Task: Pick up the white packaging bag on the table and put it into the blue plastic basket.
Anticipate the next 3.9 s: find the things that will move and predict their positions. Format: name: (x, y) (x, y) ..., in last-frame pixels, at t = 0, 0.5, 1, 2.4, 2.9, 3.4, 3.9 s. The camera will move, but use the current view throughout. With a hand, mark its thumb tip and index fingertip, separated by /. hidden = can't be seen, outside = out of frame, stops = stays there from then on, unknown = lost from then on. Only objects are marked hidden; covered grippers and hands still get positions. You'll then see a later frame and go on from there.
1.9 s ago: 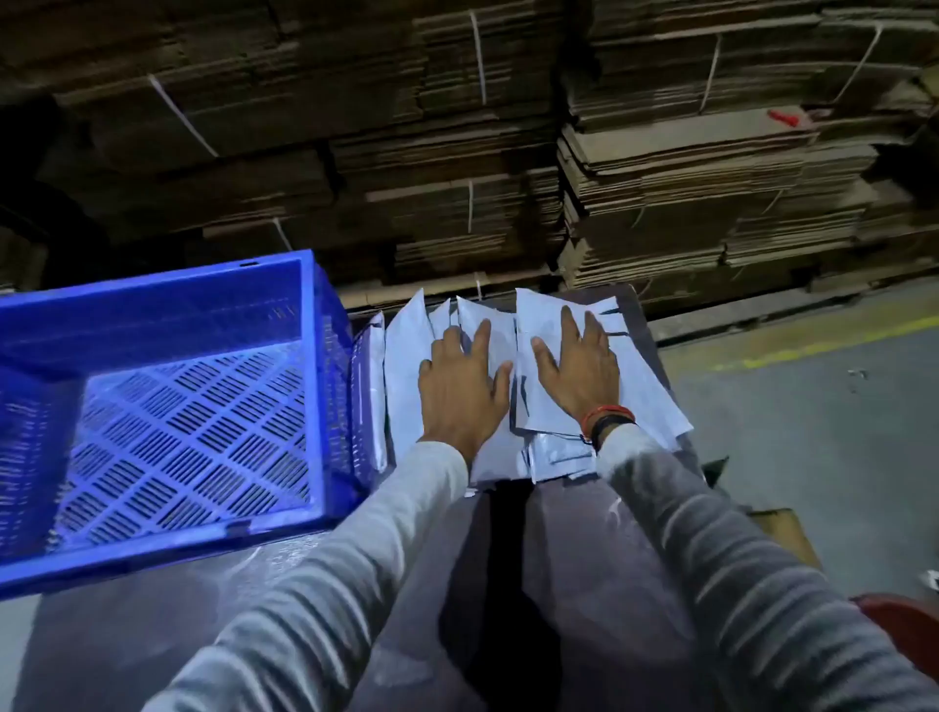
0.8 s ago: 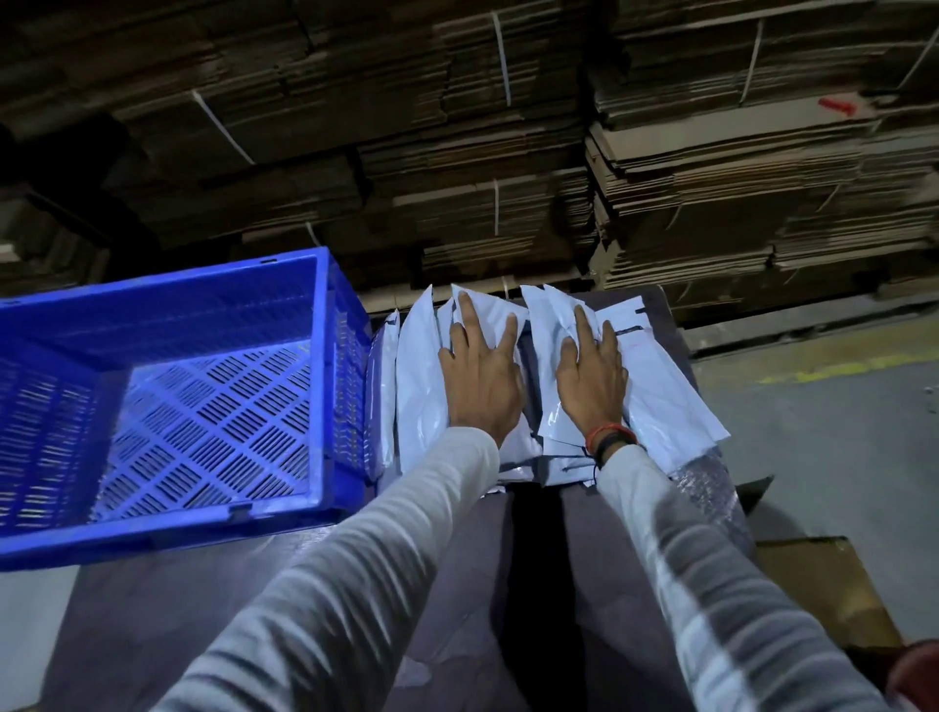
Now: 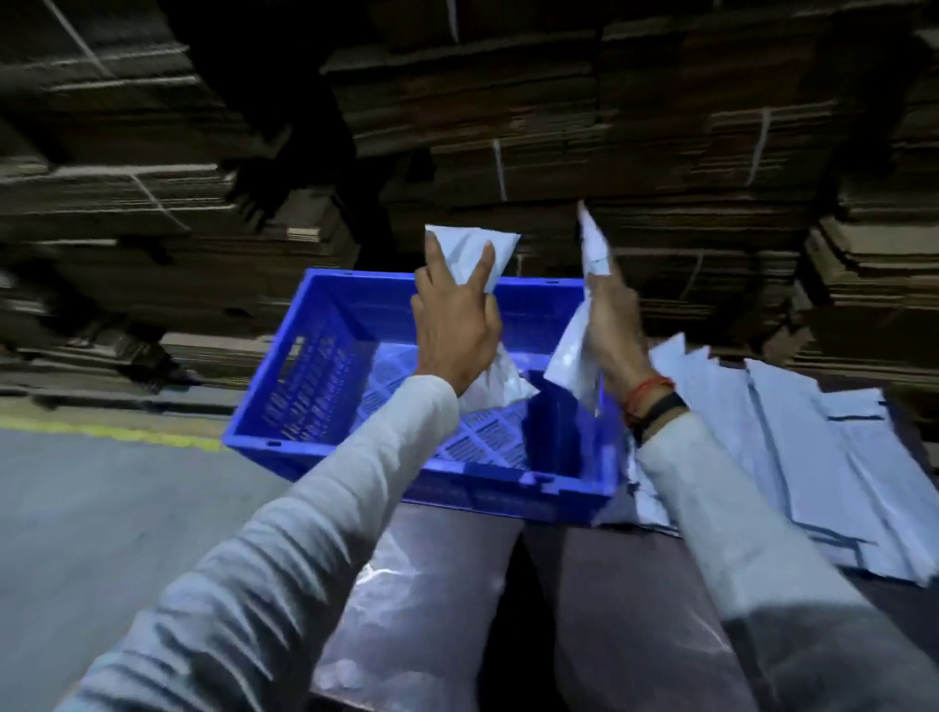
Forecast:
white packaging bag: (477, 313) (327, 359) (344, 377) (334, 383) stops
white packaging bag: (584, 316) (392, 360) (408, 376) (402, 392) stops
left hand: (482, 294)/(485, 243) (340, 346)/(345, 311) (356, 363)/(359, 329) (357, 397)/(352, 370) (358, 383)/(345, 350) (336, 369)/(318, 328) (335, 370)/(318, 328)
right hand: (587, 271)/(592, 254) (372, 345)/(392, 312) (389, 359)/(413, 328) (389, 375)/(424, 354) (373, 372)/(410, 340) (334, 367)/(385, 324) (335, 366)/(383, 322)

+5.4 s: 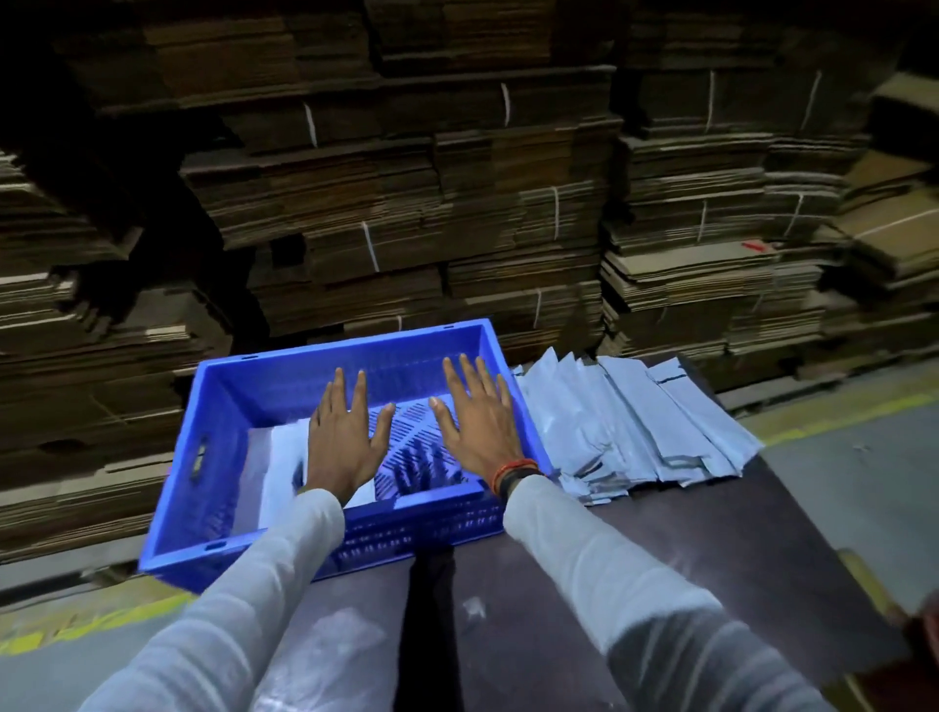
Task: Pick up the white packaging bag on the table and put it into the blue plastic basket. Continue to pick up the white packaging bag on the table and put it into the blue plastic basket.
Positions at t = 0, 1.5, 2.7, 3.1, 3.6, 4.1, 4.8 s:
white packaging bag: (653, 411) (636, 404) (414, 363) (379, 420) (391, 437) (404, 457) (404, 457)
white packaging bag with black stripe: hidden (693, 409) (478, 338) (441, 397) (449, 421) (460, 442) (460, 442)
left hand: (387, 407)/(358, 374) (671, 406)/(652, 377) (439, 355)/(427, 317) (400, 407)/(387, 378) (410, 423)/(395, 393) (418, 421)/(402, 399) (520, 341)/(500, 311)
right hand: (435, 400)/(450, 359) (690, 407)/(689, 389) (469, 337)/(474, 312) (427, 391)/(436, 369) (434, 411)/(446, 394) (431, 405)/(450, 387) (534, 342)/(534, 315)

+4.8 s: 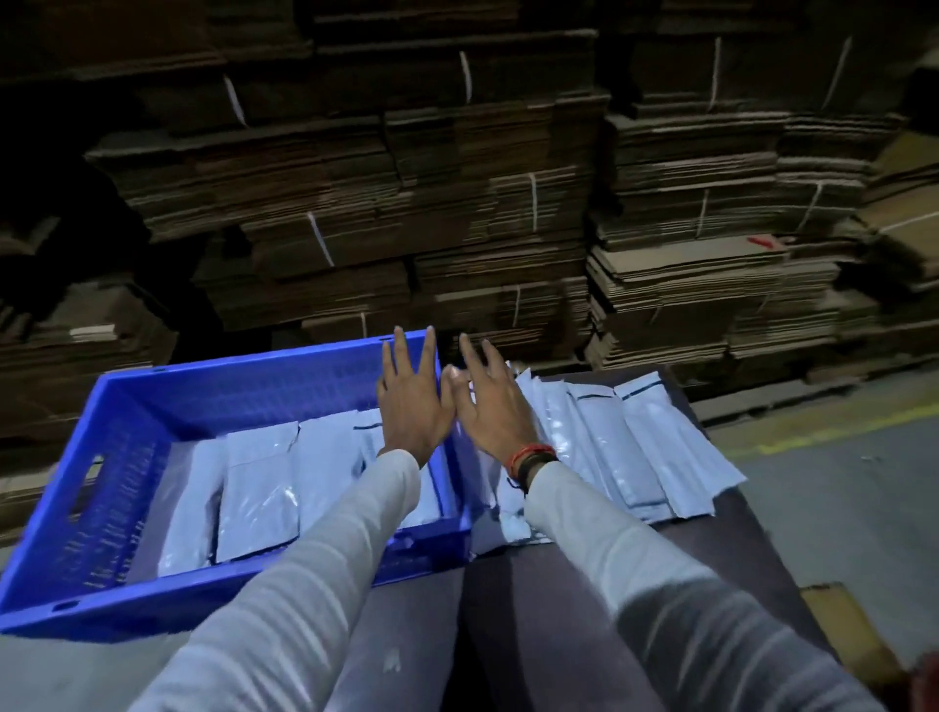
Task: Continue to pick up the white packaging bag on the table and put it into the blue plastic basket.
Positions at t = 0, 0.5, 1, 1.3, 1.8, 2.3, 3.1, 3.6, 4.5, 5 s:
white packaging bag with black stripe: (619, 448) (619, 448) (617, 436) (614, 438) (608, 441) (604, 440) (566, 379) (287, 379) (192, 492) (193, 491)
white packaging bag: hidden hidden hidden hidden hidden (665, 467) (629, 417) (398, 367) (254, 480) (256, 486)
left hand: (447, 367)/(427, 330) (642, 413)/(623, 375) (661, 443)/(634, 418) (655, 443)/(628, 420) (650, 445)/(623, 413) (648, 453)/(626, 412) (603, 385)/(587, 336) (314, 382)/(288, 329) (198, 486)/(175, 449) (198, 462)/(172, 438)
right hand: (458, 371)/(466, 335) (674, 412)/(690, 383) (662, 455)/(668, 428) (663, 458)/(673, 431) (662, 459)/(672, 431) (656, 481)/(668, 452) (614, 401)/(632, 372) (369, 373)/(395, 332) (212, 472)/(242, 437) (203, 461)/(240, 419)

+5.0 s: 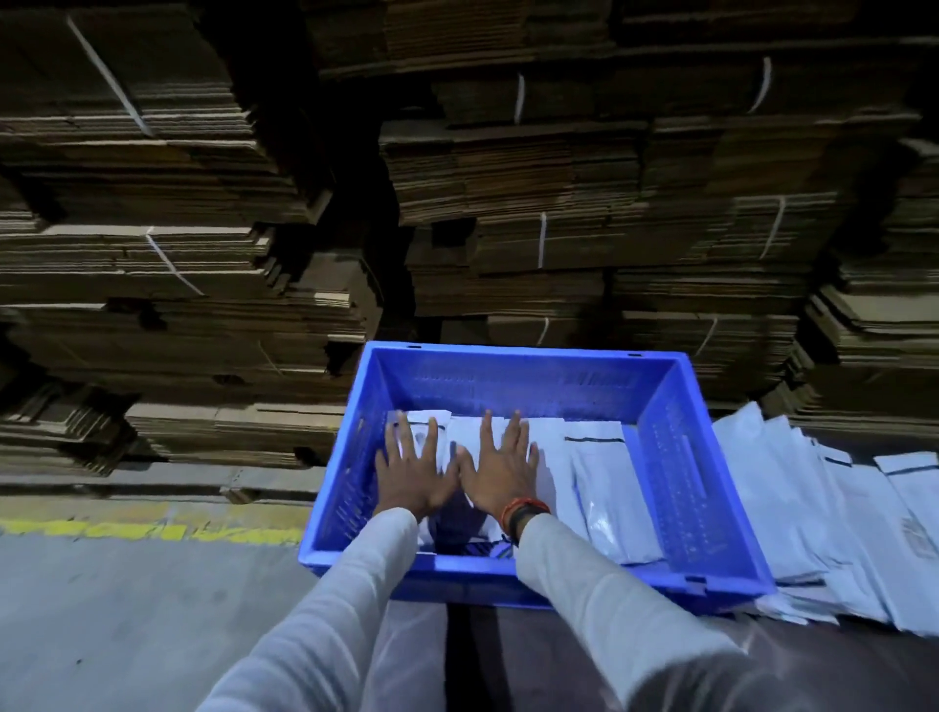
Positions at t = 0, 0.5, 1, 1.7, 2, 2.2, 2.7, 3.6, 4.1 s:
white packaging bag with black stripe: (858, 521) (858, 521) (858, 521) (881, 536) (870, 535) (866, 538) (904, 509) (552, 439) (546, 483)
white packaging bag with black stripe: (921, 506) (921, 506) (921, 506) outside outside outside outside (634, 438) (619, 483)
left hand: (462, 446)/(429, 414) (765, 384)/(726, 323) outside outside/(909, 511) outside/(899, 522) (934, 593)/(893, 524) outside/(931, 481) (612, 452)/(576, 402) (592, 495)/(565, 451)
right hand: (463, 445)/(491, 410) (792, 384)/(814, 340) outside outside outside outside outside (622, 454)/(640, 414) (604, 481)/(631, 453)

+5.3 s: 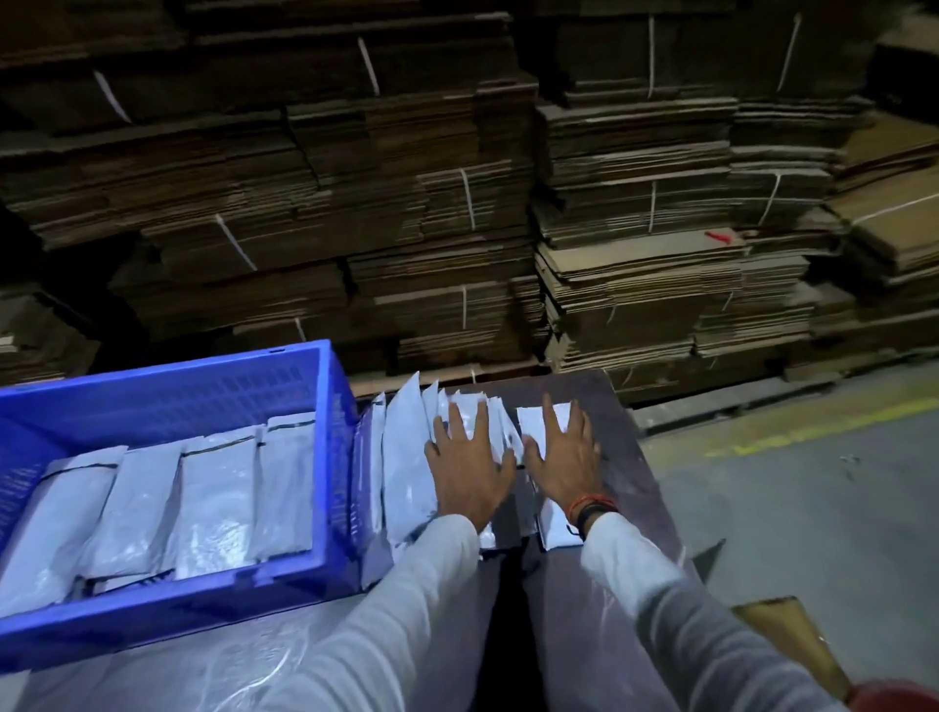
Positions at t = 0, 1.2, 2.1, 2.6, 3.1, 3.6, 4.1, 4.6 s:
white packaging bag: (406, 460) (434, 451) (247, 372) outside (23, 521) (18, 536) stops
white packaging bag with QR code: (552, 473) (569, 468) (410, 337) (125, 449) (115, 507) (119, 516) stops
left hand: (510, 444)/(480, 400) (471, 459)/(439, 417) (277, 371)/(260, 318) (22, 485)/(22, 442) (60, 517)/(33, 478) (39, 463)/(19, 432) (253, 365)/(234, 328) (401, 445)/(379, 416)
right hand: (529, 434)/(550, 396) (538, 503)/(559, 461) (381, 356)/(411, 313) (74, 470)/(117, 419) (57, 518)/(106, 478) (57, 485)/(102, 440) (274, 380)/(301, 331) (417, 459)/(419, 407)

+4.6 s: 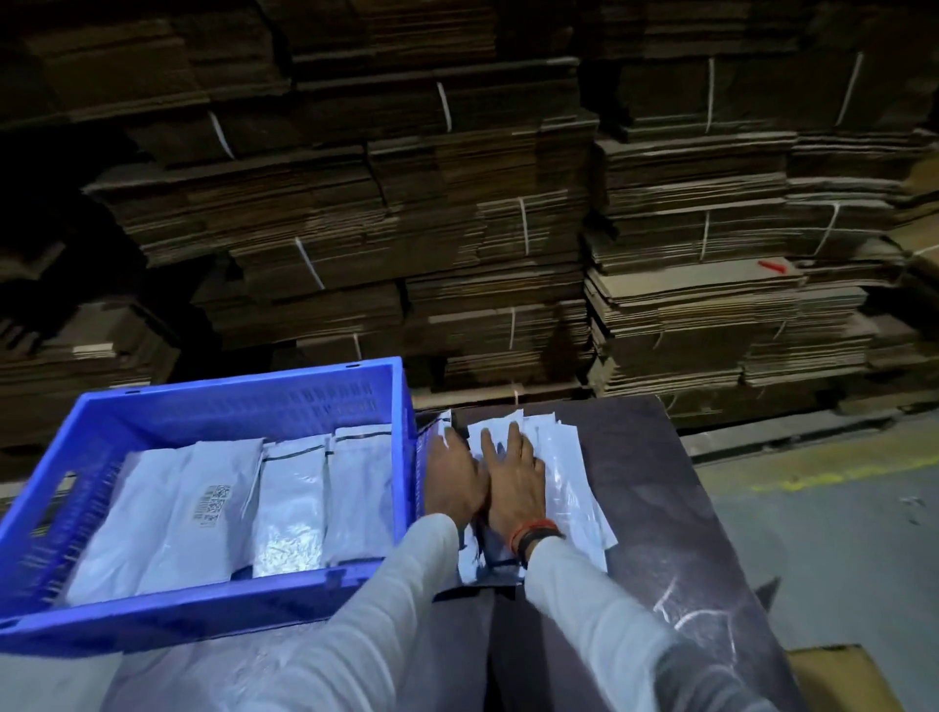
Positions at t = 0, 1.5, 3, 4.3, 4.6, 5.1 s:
white packaging bag with black stripe: (440, 477) (477, 487) (264, 492) (295, 502) stops
white packaging bag: (502, 477) (547, 489) (336, 486) (359, 494) stops
left hand: (472, 460)/(449, 432) (507, 494)/(487, 442) (304, 495)/(287, 468) (568, 504)/(528, 469) (558, 510)/(529, 471) (569, 542)/(519, 477)
right hand: (485, 474)/(487, 424) (528, 505)/(552, 457) (317, 488)/(355, 452) (576, 491)/(589, 461) (576, 501)/(596, 473) (588, 509)/(626, 479)

